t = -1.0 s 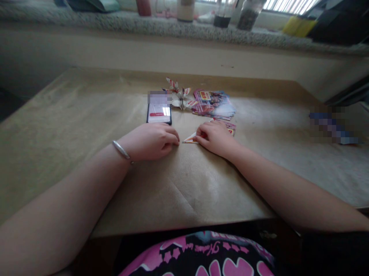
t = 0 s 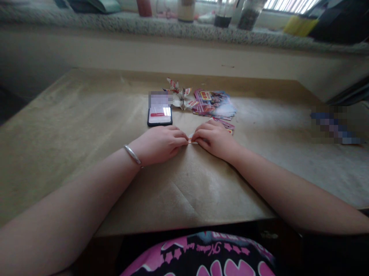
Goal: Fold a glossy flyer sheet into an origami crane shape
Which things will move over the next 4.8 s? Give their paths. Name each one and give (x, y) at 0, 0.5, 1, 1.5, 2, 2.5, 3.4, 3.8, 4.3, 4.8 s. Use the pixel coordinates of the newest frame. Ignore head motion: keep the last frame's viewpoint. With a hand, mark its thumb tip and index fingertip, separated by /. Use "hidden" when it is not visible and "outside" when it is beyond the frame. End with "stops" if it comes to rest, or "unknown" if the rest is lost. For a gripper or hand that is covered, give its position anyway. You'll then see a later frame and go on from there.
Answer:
folded glossy flyer sheet: (199, 133) (202, 128) (203, 127) (203, 129) (200, 128) (201, 129) (204, 130) stops
left hand: (180, 145)/(188, 146) (179, 146)/(188, 146) (179, 146)/(188, 146) (179, 146)/(187, 146) (181, 147)/(189, 145) (178, 147)/(187, 147) (175, 145)/(184, 147) stops
right hand: (196, 139)/(193, 142) (196, 143)/(189, 144) (198, 144)/(192, 145) (204, 145)/(198, 146) (200, 144)/(197, 144) (208, 144)/(202, 143) (217, 143)/(209, 142) (222, 143)/(213, 143) (228, 143)/(216, 144) (233, 143)/(221, 143)

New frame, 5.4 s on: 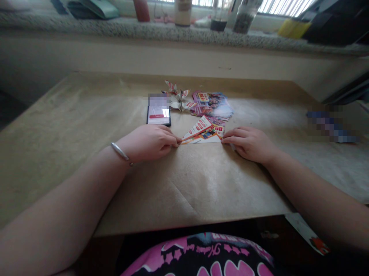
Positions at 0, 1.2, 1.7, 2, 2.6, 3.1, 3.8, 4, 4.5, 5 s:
folded glossy flyer sheet: (204, 132) (201, 133) (196, 136) (195, 138) (195, 138) (196, 141) (194, 141) stops
left hand: (170, 145)/(178, 149) (172, 145)/(175, 148) (181, 145)/(186, 143) (179, 153)/(192, 144) (178, 148)/(193, 144) (183, 146)/(194, 144) (180, 144)/(183, 147) (179, 145)/(182, 147) (179, 153)/(189, 144) (184, 151)/(188, 146)
right hand: (234, 143)/(222, 144) (211, 143)/(209, 132) (209, 144)/(199, 140) (209, 142)/(200, 135) (215, 134)/(210, 140) (208, 151)/(207, 145) (206, 150)/(199, 135) (207, 151)/(199, 136) (209, 148)/(201, 148) (211, 144)/(202, 146)

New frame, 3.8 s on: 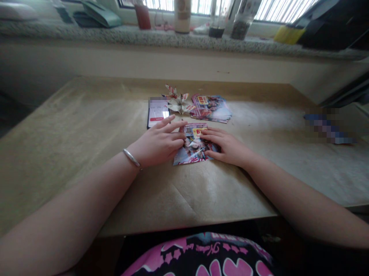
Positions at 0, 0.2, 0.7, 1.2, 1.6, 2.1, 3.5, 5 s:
folded glossy flyer sheet: (194, 143) (194, 143) (191, 141) (192, 141) (193, 140) (193, 129) (194, 136) (191, 128)
left hand: (180, 147)/(183, 149) (179, 148)/(181, 149) (179, 155)/(188, 146) (184, 153)/(188, 149) (178, 151)/(189, 144) (177, 139)/(178, 138) (170, 136)/(172, 138) (186, 156)/(190, 147)
right hand: (205, 152)/(198, 138) (206, 153)/(198, 139) (208, 150)/(200, 150) (210, 146)/(201, 148) (211, 144)/(206, 146) (212, 137)/(210, 138) (217, 145)/(216, 147) (209, 145)/(211, 149)

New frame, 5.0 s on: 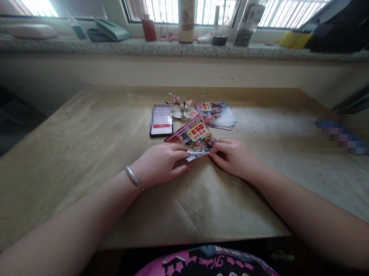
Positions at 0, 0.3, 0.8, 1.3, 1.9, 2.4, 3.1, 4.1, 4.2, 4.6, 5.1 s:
left hand: (188, 167)/(192, 156) (189, 157)/(186, 161) (182, 150)/(178, 154) (182, 149)/(178, 152) (183, 147)/(181, 147) (184, 152)/(186, 150) (184, 152)/(186, 149) (190, 158)/(193, 150) (190, 157)/(192, 150) (188, 163)/(194, 152) (188, 163)/(193, 154)
right hand: (212, 154)/(214, 159) (210, 152)/(211, 155) (210, 153)/(208, 154) (207, 152)/(203, 152) (207, 152)/(200, 150) (207, 150)/(201, 148) (207, 150)/(200, 148) (206, 151)/(199, 151) (205, 151)/(197, 151) (205, 153)/(197, 151) (210, 152)/(202, 152)

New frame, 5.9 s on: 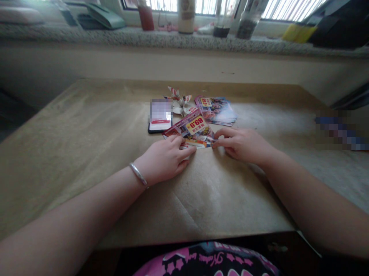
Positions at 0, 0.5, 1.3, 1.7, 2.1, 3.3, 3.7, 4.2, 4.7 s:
left hand: (188, 160)/(194, 150) (187, 160)/(193, 150) (188, 160)/(194, 150) (189, 160)/(196, 149) (189, 159)/(197, 150) (182, 154)/(190, 152) (176, 153)/(185, 154) (170, 152)/(177, 156) (168, 152)/(172, 155)
right hand: (226, 145)/(213, 147) (231, 143)/(219, 147) (224, 144)/(214, 146) (211, 151)/(200, 150) (211, 150)/(200, 150) (212, 150)/(200, 150) (212, 150)/(200, 151) (213, 150)/(200, 151) (217, 147)/(206, 151)

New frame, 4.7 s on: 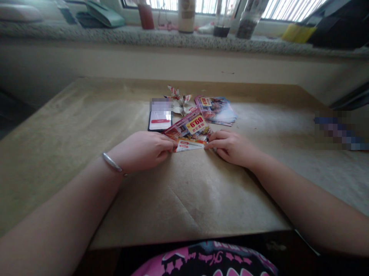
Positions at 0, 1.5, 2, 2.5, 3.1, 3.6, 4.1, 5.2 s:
folded glossy flyer sheet: (191, 130) (202, 133) (203, 135) (210, 142) (208, 147) (210, 144) (212, 146) (201, 135)
left hand: (167, 152)/(171, 155) (186, 165)/(195, 155) (185, 164)/(197, 155) (185, 159)/(192, 154) (186, 160)/(193, 151) (185, 156)/(192, 138) (186, 159)/(198, 147) (185, 160)/(195, 149)
right hand: (216, 147)/(205, 150) (226, 138)/(212, 133) (217, 136)/(209, 122) (222, 132)/(217, 130) (223, 139)/(216, 133) (225, 129)/(219, 130) (225, 127)/(221, 132) (222, 143)/(214, 140)

